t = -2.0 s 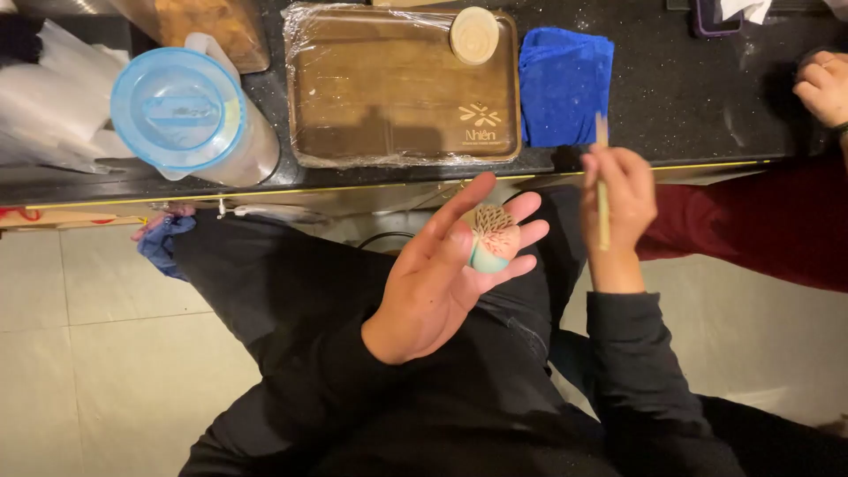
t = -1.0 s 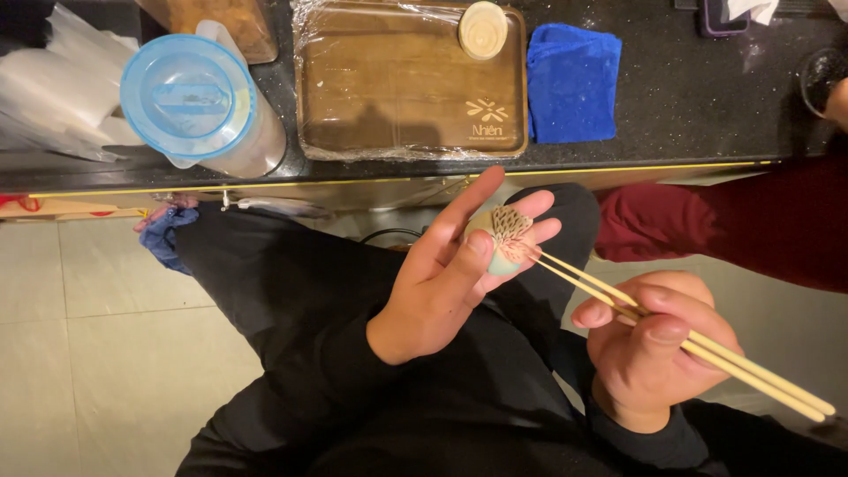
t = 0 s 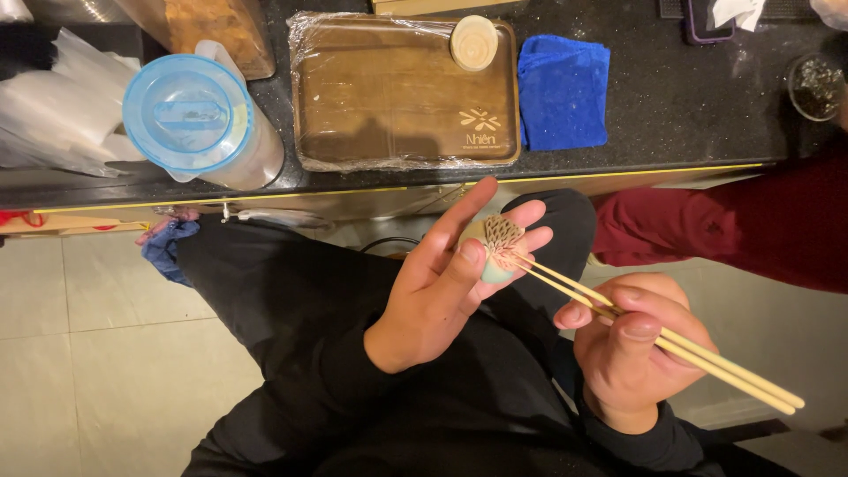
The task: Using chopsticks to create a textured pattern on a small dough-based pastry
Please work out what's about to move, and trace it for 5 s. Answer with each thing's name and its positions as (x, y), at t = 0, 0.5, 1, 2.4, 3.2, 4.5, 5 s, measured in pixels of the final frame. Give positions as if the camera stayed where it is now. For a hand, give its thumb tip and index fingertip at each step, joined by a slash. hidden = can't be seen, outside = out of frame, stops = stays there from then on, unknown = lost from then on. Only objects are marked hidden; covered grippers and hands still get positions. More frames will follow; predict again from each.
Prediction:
round multicolored dough pastry: (492, 249) (493, 248) (487, 243) (482, 243) (481, 245) (481, 241) (482, 233)
pair of wooden chopsticks: (656, 333) (655, 328) (681, 319) (658, 310) (657, 314) (681, 303) (640, 155)
left hand: (474, 250)/(493, 187) (473, 249)/(495, 188) (467, 245)/(486, 180) (462, 253)/(474, 182) (464, 254)/(473, 181) (463, 250)/(469, 177) (469, 235)/(472, 173)
right hand: (636, 318)/(622, 295) (634, 312)/(616, 290) (671, 302)/(639, 286) (636, 286)/(610, 277) (632, 283)/(604, 281) (674, 274)/(640, 289) (623, 129)/(616, 135)

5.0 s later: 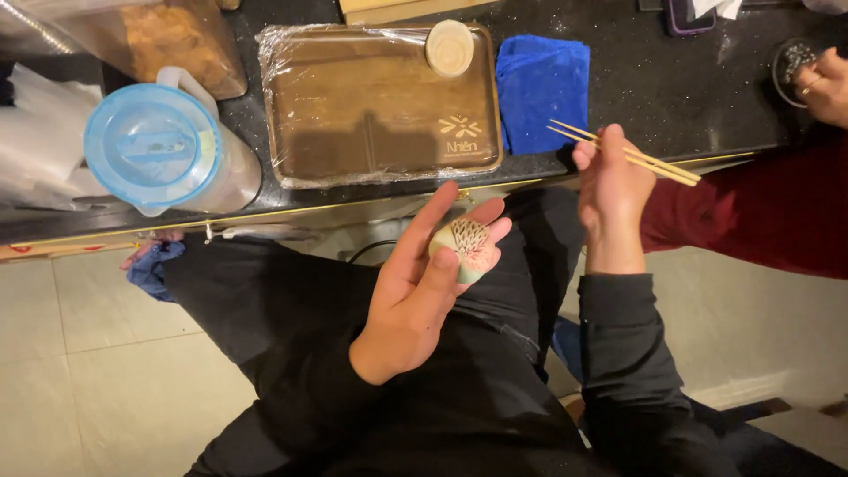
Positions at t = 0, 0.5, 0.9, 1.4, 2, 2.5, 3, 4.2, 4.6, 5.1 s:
round multicolored dough pastry: (462, 250) (469, 250) (471, 251) (483, 280) (482, 276) (481, 275) (481, 276) (465, 261) (465, 265) (464, 268)
pair of wooden chopsticks: (625, 152) (585, 184) (706, 260) (667, 390) (637, 381) (634, 377) (637, 374) (658, 325) (656, 325) (649, 325)
left hand: (449, 255)/(451, 189) (460, 263)/(451, 193) (453, 249)/(463, 198) (450, 262)/(491, 210) (450, 262)/(484, 208) (447, 262)/(483, 206) (449, 259)/(485, 207) (432, 254)/(464, 198) (439, 263)/(459, 197) (438, 271)/(452, 198)
right hand: (608, 127)/(601, 133) (572, 159)/(572, 155) (682, 218)/(663, 227) (659, 377)/(649, 352) (623, 376)/(611, 341) (618, 370)/(602, 335) (618, 363)/(602, 335) (630, 307)/(612, 311) (650, 309)/(621, 295) (645, 310)/(612, 296)

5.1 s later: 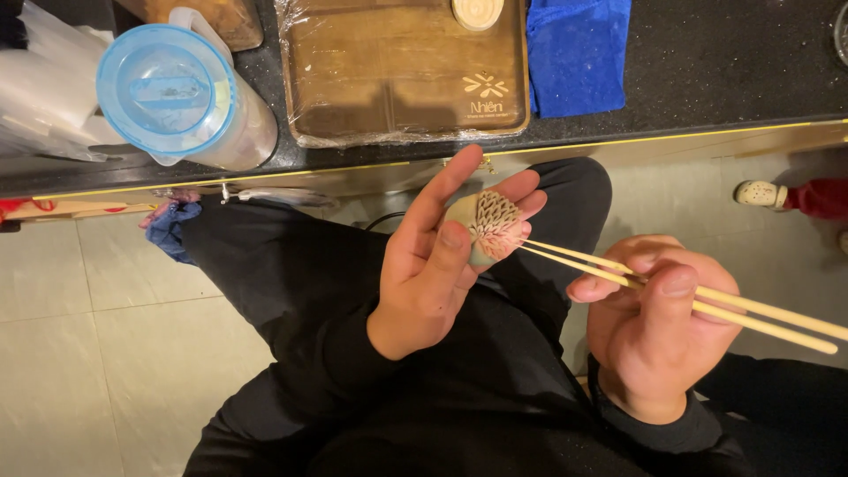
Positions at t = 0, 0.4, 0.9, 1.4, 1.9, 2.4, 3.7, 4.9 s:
round multicolored dough pastry: (484, 227) (485, 228) (485, 230) (485, 228) (485, 229) (487, 229) (486, 232) (480, 203)
pair of wooden chopsticks: (681, 293) (680, 288) (677, 285) (675, 286) (675, 284) (675, 285) (683, 297) (687, 131)
left hand: (456, 227)/(474, 153) (456, 231)/(473, 154) (456, 233)/(474, 158) (455, 231)/(478, 159) (455, 229)/(479, 160) (455, 231)/(482, 160) (457, 234)/(478, 158) (462, 199)/(476, 151)
right hand: (678, 275)/(640, 262) (674, 269)/(634, 257) (670, 261)/(629, 257) (663, 260)/(628, 254) (661, 259)/(624, 250) (664, 258)/(625, 254) (662, 263)/(623, 268) (685, 103)/(670, 111)

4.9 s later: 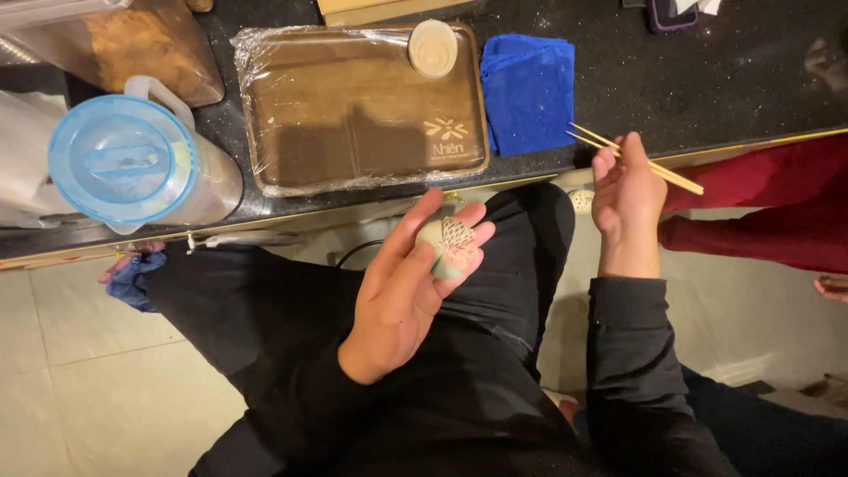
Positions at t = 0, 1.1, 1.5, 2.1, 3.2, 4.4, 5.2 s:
round multicolored dough pastry: (447, 246) (451, 240) (452, 245) (444, 244) (469, 296) (465, 293) (437, 282)
pair of wooden chopsticks: (636, 159) (621, 179) (634, 168) (613, 223) (662, 356) (661, 342) (625, 320)
left hand: (428, 245)/(440, 195) (437, 248)/(430, 190) (440, 252)/(434, 193) (432, 258)/(425, 194) (433, 295)/(448, 206) (428, 289)/(457, 211) (407, 302)/(405, 205)
right hand: (632, 134)/(619, 141) (611, 158)/(610, 155) (621, 141)/(620, 140) (587, 193)/(565, 205) (665, 356)/(631, 321) (642, 337)/(613, 312) (580, 310)/(566, 301)

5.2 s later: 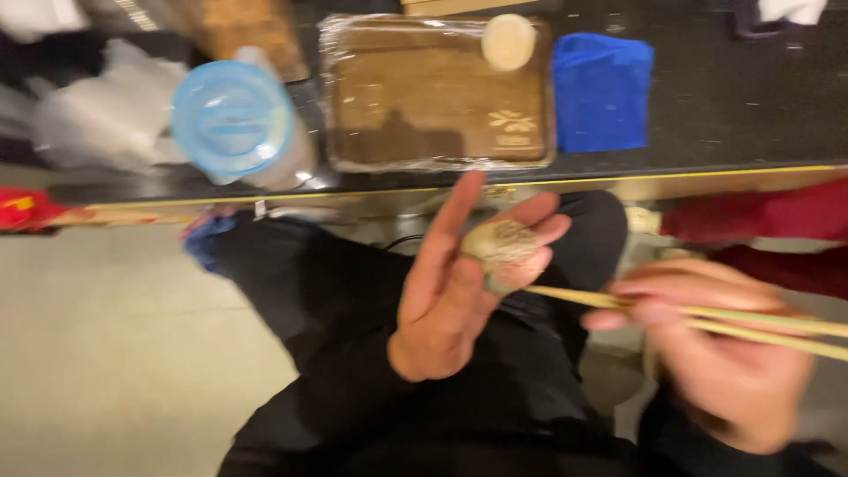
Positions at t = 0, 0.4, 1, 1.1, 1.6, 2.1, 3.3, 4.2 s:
round multicolored dough pastry: (501, 254) (506, 266) (513, 267) (513, 267) (514, 267) (512, 268) (512, 266) (500, 244)
pair of wooden chopsticks: (689, 315) (708, 307) (711, 300) (711, 299) (712, 296) (716, 300) (715, 314) (743, 255)
left hand: (472, 268)/(476, 180) (470, 277)/(480, 185) (480, 280)/(487, 186) (481, 278)/(487, 187) (481, 280)/(488, 186) (476, 275)/(488, 188) (480, 271)/(491, 187) (473, 249)/(480, 178)
right hand: (640, 301)/(626, 292) (748, 298)/(716, 284) (719, 286)/(685, 277) (715, 282)/(680, 277) (710, 281)/(671, 271) (695, 277)/(662, 279) (691, 282)/(640, 293) (758, 225)/(727, 232)

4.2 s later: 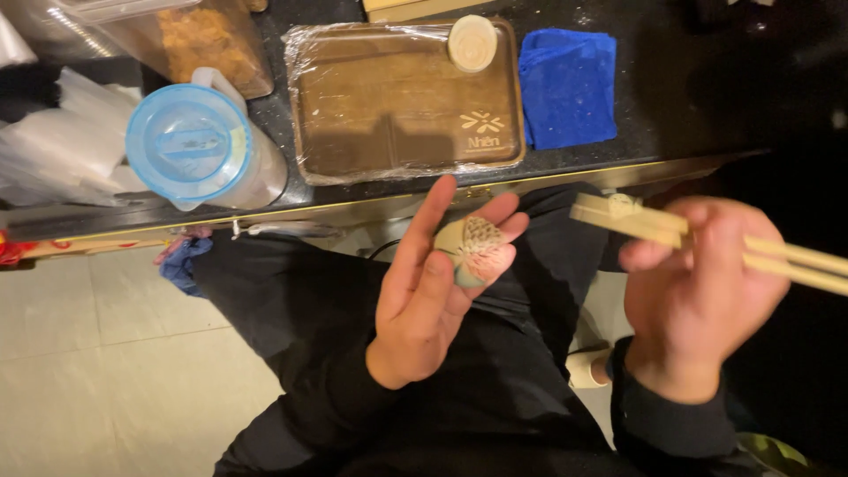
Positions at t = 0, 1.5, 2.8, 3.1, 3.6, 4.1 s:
pair of wooden chopsticks: (710, 242) (688, 331) (634, 349) (633, 348) stops
left hand: (442, 258)/(446, 185) (451, 242)/(467, 183) (451, 252)/(465, 185) stops
right hand: (722, 211)/(693, 220) (686, 325)/(666, 292) (617, 336)/(609, 311) (615, 339)/(607, 309) (612, 332)/(605, 308) (611, 329)/(600, 306)

